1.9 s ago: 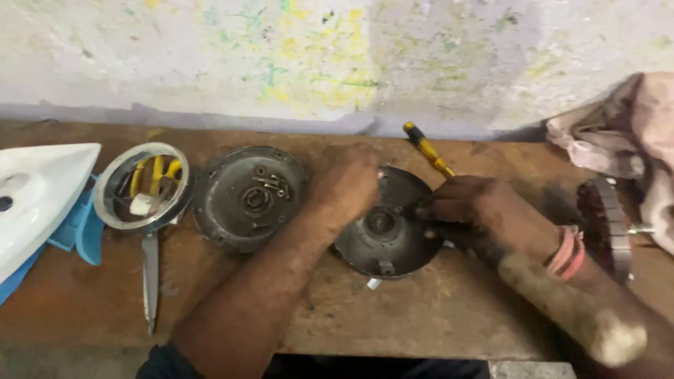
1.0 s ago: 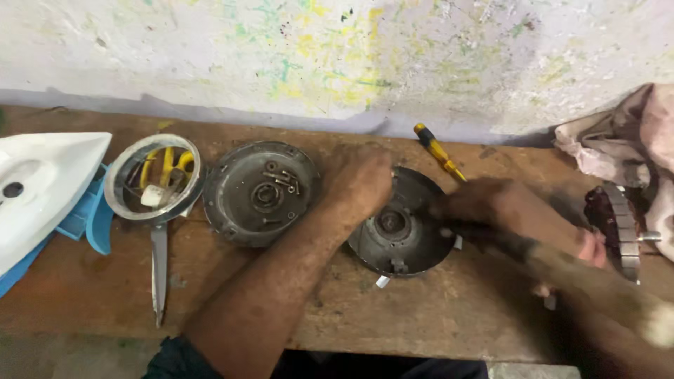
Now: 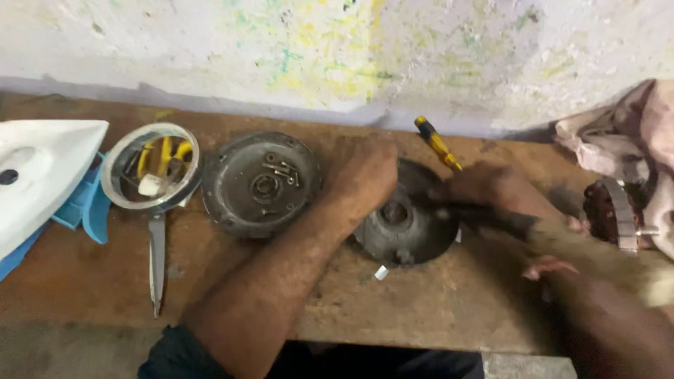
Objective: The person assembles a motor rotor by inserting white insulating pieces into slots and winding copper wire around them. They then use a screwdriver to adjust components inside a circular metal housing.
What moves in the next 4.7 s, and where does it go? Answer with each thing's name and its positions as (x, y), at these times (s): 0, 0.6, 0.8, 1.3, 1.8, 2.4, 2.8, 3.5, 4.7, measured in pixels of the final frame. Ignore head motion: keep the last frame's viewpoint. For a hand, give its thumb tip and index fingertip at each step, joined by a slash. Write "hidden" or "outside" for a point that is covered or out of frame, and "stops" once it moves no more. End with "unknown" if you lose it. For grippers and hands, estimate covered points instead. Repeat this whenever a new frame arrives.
large metal file with wooden handle: (530, 230) (518, 239) (533, 235) (557, 172) (551, 158) (542, 149) (539, 148) (528, 146) (499, 160)
left hand: (378, 162)/(380, 161) (383, 168)/(387, 166) (383, 162)/(388, 157) (373, 175)/(378, 156) (371, 191)/(379, 150) (369, 188)/(377, 156) (372, 185)/(378, 164) (370, 188)/(376, 165) (386, 186)/(383, 159)
right hand: (441, 215)/(432, 192) (439, 212)/(418, 194) (449, 219)/(426, 201) (478, 177)/(466, 165) (471, 166)/(462, 163) (460, 159)/(454, 162) (459, 156)/(449, 163) (459, 158)/(451, 162) (491, 146)/(508, 149)

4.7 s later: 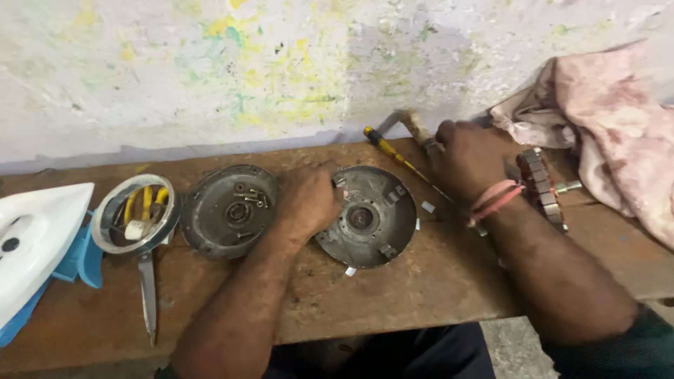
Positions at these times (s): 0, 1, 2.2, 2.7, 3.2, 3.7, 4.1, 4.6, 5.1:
large metal file with wooden handle: (434, 151) (420, 147) stops
yellow and black screwdriver: (403, 162) (417, 182) (425, 189) (392, 192) (412, 194) (413, 203) (415, 192) (408, 193) (404, 194)
left hand: (341, 193)/(335, 169) (341, 206)/(344, 161) (340, 200)/(356, 163) (335, 195)/(352, 169) (334, 197)/(351, 164) (335, 195)/(352, 164) (340, 201)/(350, 168) stops
right hand: (423, 141)/(440, 140) (398, 193)/(395, 181) (395, 203)/(387, 195) (383, 201)/(372, 187) (385, 199)/(386, 189) (385, 213)/(380, 201) (394, 197)/(381, 190) (398, 209)/(385, 193) (395, 217)/(387, 203)

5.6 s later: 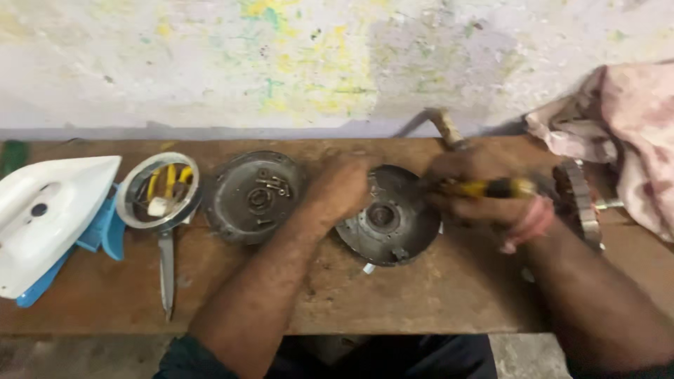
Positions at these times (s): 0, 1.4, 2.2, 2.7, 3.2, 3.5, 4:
yellow and black screwdriver: (455, 188) (453, 179) (461, 174) (425, 156) (354, 150) (366, 162) (361, 167)
round metal housing with inner tabs: (386, 215) (389, 215) (390, 215) (402, 225) (390, 213) stops
left hand: (365, 188)/(380, 160) (363, 183)/(378, 162) (370, 189)/(372, 156) (416, 196)/(420, 152) (378, 160)/(379, 159) (389, 175)/(381, 164) (387, 175)/(375, 164)
right hand: (417, 184)/(411, 177) (428, 190)/(430, 178) (425, 183)/(432, 175) (409, 185)/(413, 169) stops

